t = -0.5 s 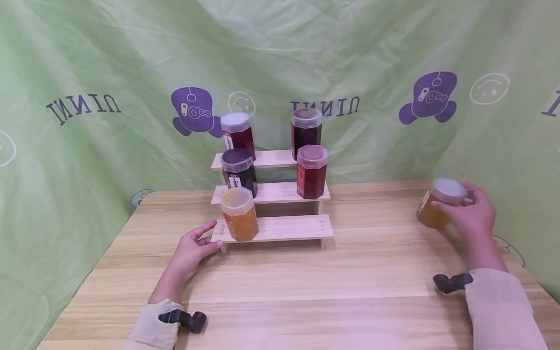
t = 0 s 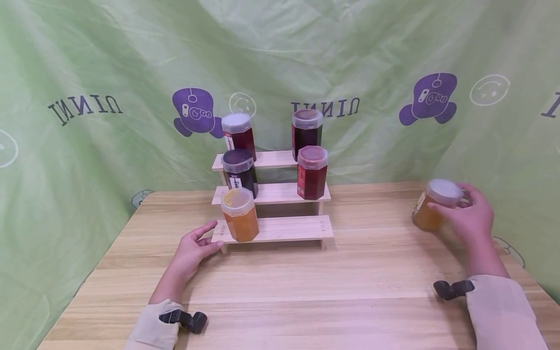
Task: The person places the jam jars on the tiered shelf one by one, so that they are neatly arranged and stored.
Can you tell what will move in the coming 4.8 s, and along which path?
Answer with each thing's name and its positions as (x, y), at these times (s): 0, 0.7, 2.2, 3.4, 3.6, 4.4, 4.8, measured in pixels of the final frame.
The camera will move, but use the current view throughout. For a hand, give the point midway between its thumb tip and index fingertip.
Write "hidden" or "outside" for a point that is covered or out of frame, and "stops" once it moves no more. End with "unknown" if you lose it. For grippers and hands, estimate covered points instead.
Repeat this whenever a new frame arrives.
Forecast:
amber jam jar with white lid: (437, 205) (427, 204) (397, 206) (372, 210) (368, 210) (346, 209) (335, 210)
right hand: (448, 191) (438, 191) (407, 195) (382, 198) (377, 198) (353, 197) (341, 199)

